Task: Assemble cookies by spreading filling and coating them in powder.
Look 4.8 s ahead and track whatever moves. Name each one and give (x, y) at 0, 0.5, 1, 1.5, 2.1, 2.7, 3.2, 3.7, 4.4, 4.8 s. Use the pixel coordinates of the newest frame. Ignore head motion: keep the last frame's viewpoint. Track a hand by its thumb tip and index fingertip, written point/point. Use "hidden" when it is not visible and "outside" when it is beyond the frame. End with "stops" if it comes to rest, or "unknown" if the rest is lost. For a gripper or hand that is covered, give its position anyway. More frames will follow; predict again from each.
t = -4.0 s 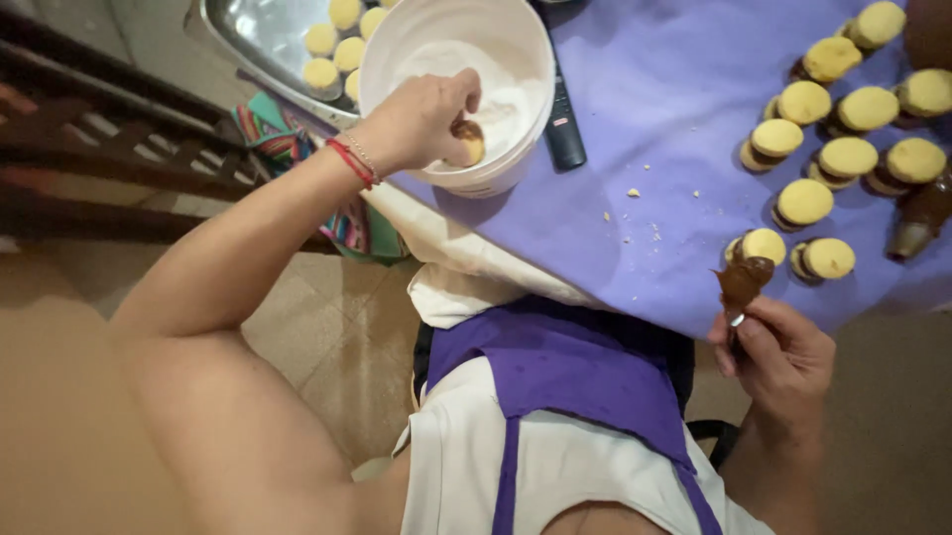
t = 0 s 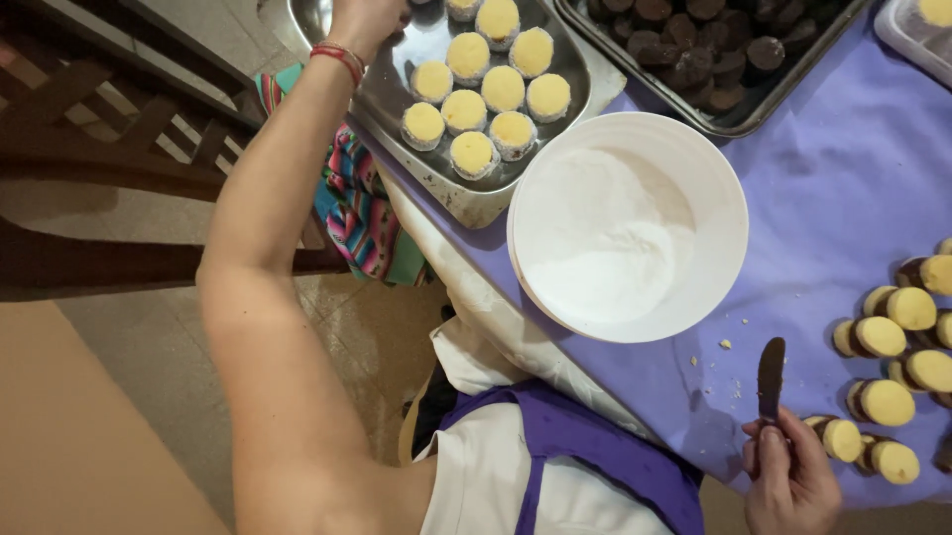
table knife: (769, 398) (798, 436) (816, 521) outside outside (909, 517) (897, 513) (838, 509) (824, 507) (870, 530)
yellow sandwich cookie: (933, 275) (933, 275) (918, 265) (902, 255) outside (839, 489) (785, 455) (774, 423) (786, 474) (776, 476)
left hand: outside outside (930, 287)/(938, 257) (910, 262)/(892, 247) outside (802, 492)/(824, 435) (782, 459)/(794, 415) (760, 422)/(769, 399) (782, 480)/(804, 426) (767, 486)/(788, 443)
right hand: (773, 432)/(771, 412) (802, 480)/(802, 457) outside/(826, 527) outside outside (816, 511)/(872, 488) outside/(921, 533) outside/(873, 533) (833, 532)/(857, 526) outside

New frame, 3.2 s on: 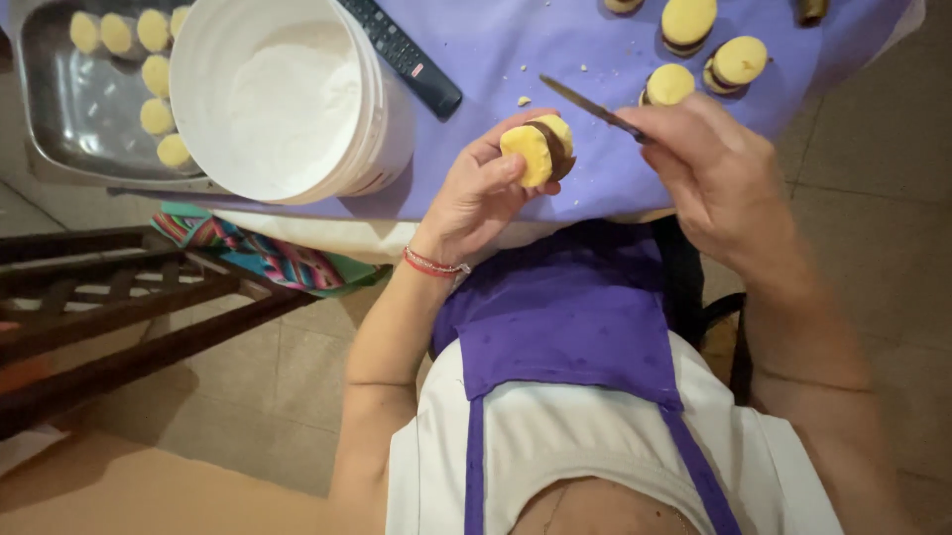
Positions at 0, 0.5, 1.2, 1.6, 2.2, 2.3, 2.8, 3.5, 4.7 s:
table knife: (607, 114) (595, 158) (598, 167) (640, 152) (594, 215) (600, 208) (621, 176) (602, 187) (628, 167)
yellow sandwich cookie: (537, 152) (517, 133) (527, 166) (529, 175) (536, 163) (535, 167) (546, 193) (532, 180) (540, 191)
left hand: (518, 157)/(548, 112) (493, 142)/(526, 117) (499, 173)/(545, 112) (506, 189)/(550, 140) (506, 177)/(555, 124) (504, 181)/(555, 126) (521, 211)/(574, 155) (508, 197)/(557, 144) (513, 203)/(560, 159)
right hand: (636, 150)/(631, 113) (646, 182)/(623, 151) (637, 184)/(618, 158) (703, 164)/(668, 146) (634, 219)/(613, 195) (637, 213)/(618, 188) (689, 176)/(650, 164) (666, 182)/(626, 174) (688, 168)/(654, 160)

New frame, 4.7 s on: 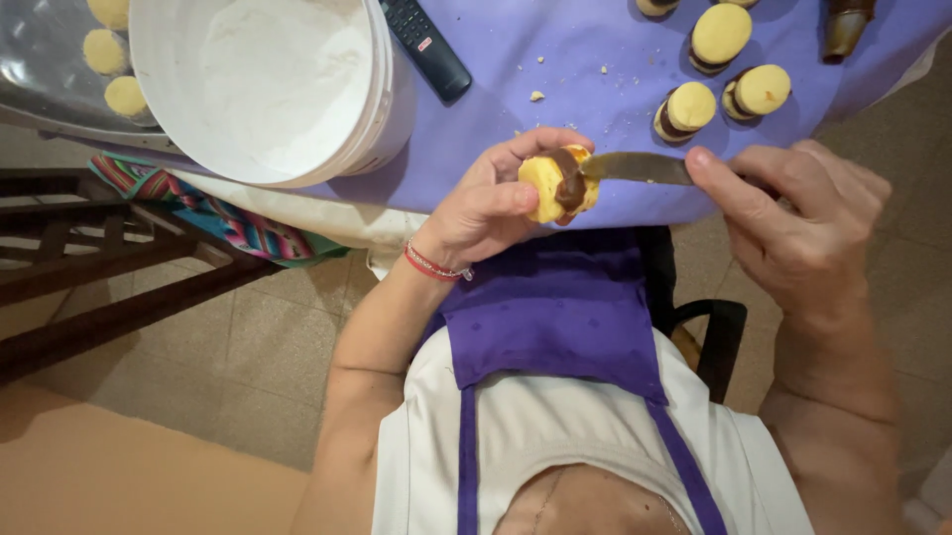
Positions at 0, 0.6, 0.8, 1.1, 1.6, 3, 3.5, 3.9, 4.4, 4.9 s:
table knife: (654, 169) (629, 177) (650, 166) (618, 165) (613, 176) hidden outside outside (647, 144) (684, 119)
yellow sandwich cookie: (559, 184) (553, 180) (550, 182) (561, 182) (546, 159) (542, 146) (541, 145) (538, 146) (569, 119) (574, 132)
left hand: (533, 194)/(581, 151) (525, 187)/(579, 119) (523, 192)/(575, 102) (539, 198)/(581, 108) (516, 159)/(559, 93) (531, 151)/(553, 97) (522, 152)/(555, 96) (512, 139)/(549, 102) (525, 113)/(577, 59) (537, 133)/(586, 62)
right hand: (714, 177)/(686, 165) (696, 184)/(667, 168) (714, 175)/(682, 159) (699, 170)/(664, 151) (678, 183)/(651, 163) unknown

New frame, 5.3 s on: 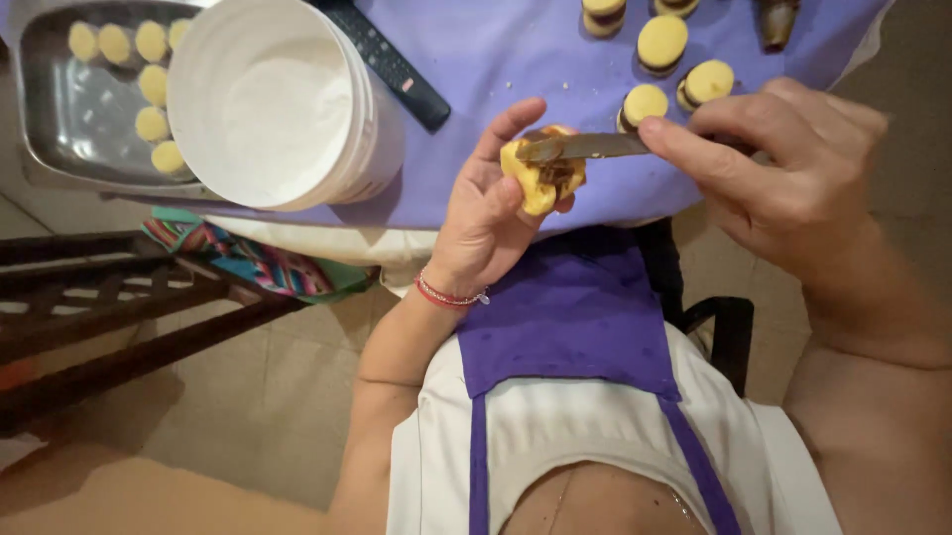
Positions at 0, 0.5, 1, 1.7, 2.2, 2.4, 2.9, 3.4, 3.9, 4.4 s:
table knife: (607, 146) (603, 180) (641, 161) (669, 196) (614, 161) (608, 185) (612, 179) (638, 179) (628, 189) (623, 208)
yellow sandwich cookie: (543, 169) (544, 163) (547, 180) (542, 192) (543, 178) (525, 157) (529, 166) (552, 205) (548, 197) (543, 189)
left hand: (512, 186)/(539, 112) (500, 166)/(541, 112) (504, 183)/(558, 113) (499, 195)/(558, 115) (502, 183)/(534, 121) (488, 169)/(518, 113) (496, 180)/(523, 113) (511, 210)/(559, 130) (517, 206)/(548, 125) (513, 194)/(541, 116)
right hand: (691, 150)/(652, 136) (668, 177)/(639, 170) (703, 158)/(676, 155) (732, 199)/(701, 162) (705, 167)/(660, 157) (683, 181)/(646, 179) (682, 176)/(652, 173) (705, 178)/(679, 179) (719, 193)/(673, 187) (699, 214)/(659, 199)

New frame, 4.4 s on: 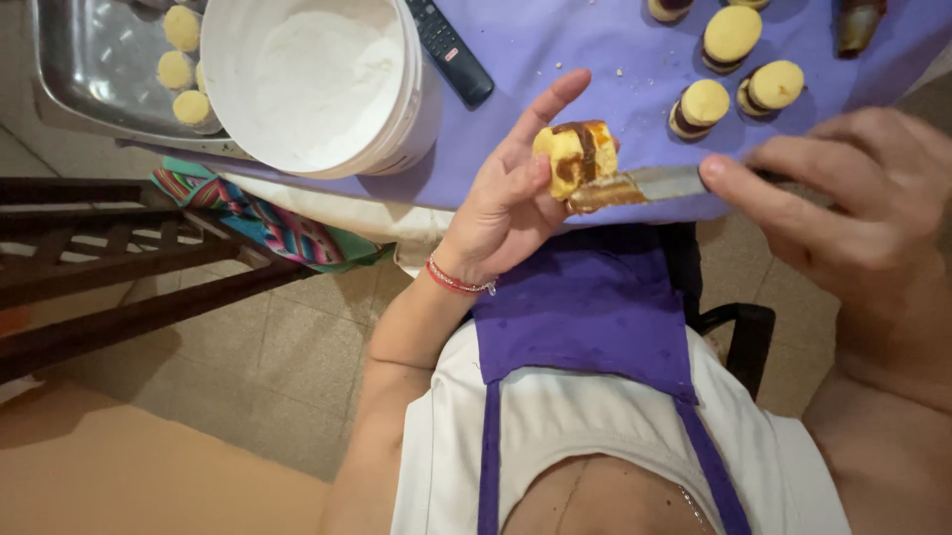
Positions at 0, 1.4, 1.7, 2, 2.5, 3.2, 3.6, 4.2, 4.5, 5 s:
table knife: (662, 183) (663, 159) (666, 181) (667, 136) (693, 175) (633, 183) (637, 151) (652, 147) (630, 154) (630, 168)
yellow sandwich cookie: (576, 159) (565, 166) (560, 169) (555, 191) (553, 199) (547, 153) (550, 163) (550, 183) (545, 171) (543, 176)
left hand: (545, 162)/(577, 81) (534, 183)/(566, 90) (517, 182)/(565, 87) (516, 202)/(573, 92) (521, 222)/(568, 88) (508, 168)/(553, 86) (527, 171)/(554, 96) (514, 189)/(562, 78) (509, 183)/(554, 83) (497, 187)/(557, 80)
right hand: (746, 192)/(704, 173) (766, 169)/(715, 153) (750, 175)/(708, 181) (772, 145)/(718, 134) (764, 164)/(718, 139) (723, 173)/(668, 170) (717, 150)/(680, 144) (718, 148)/(693, 143) (704, 148)/(674, 142) (694, 159)/(665, 160)

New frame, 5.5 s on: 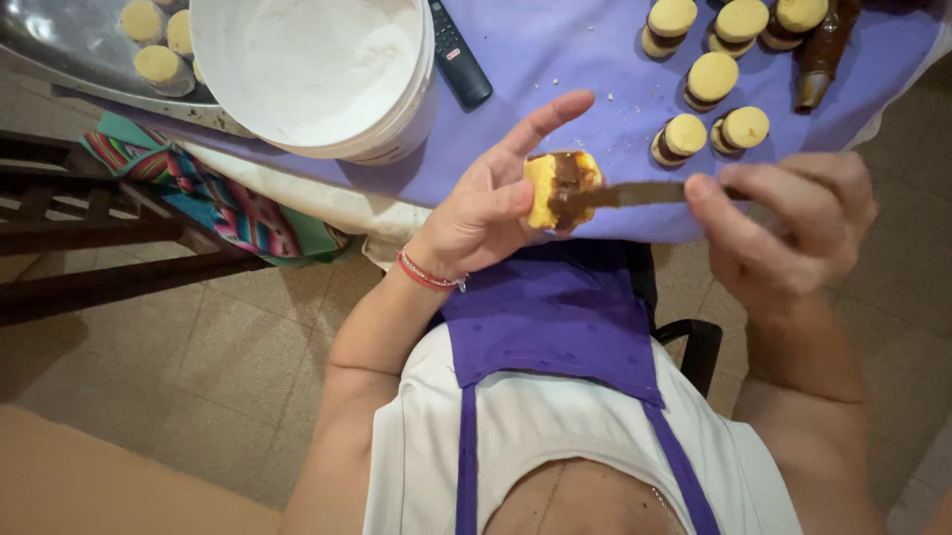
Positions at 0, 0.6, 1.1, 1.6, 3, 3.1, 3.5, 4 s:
table knife: (644, 193) (621, 170) (611, 190) (617, 167) (583, 210) (628, 224) (580, 145) (563, 156)
yellow sandwich cookie: (562, 190) (552, 193) (543, 159) (545, 180) (524, 151) (460, 143) (336, 102) (304, 73)
left hand: (521, 186)/(574, 101) (531, 198)/(565, 97) (511, 153)/(548, 96) (529, 185)/(553, 110) (492, 157)/(517, 99) (450, 163)/(448, 84) (345, 93)/(336, 35) (299, 56)/(302, 39)
right hand: (698, 195)/(681, 193) (683, 161)/(669, 155) (673, 191)/(647, 184) (667, 164)/(658, 157) (640, 196)/(625, 202) (654, 202)/(648, 202) (605, 160)/(604, 143) (588, 171)/(587, 154)

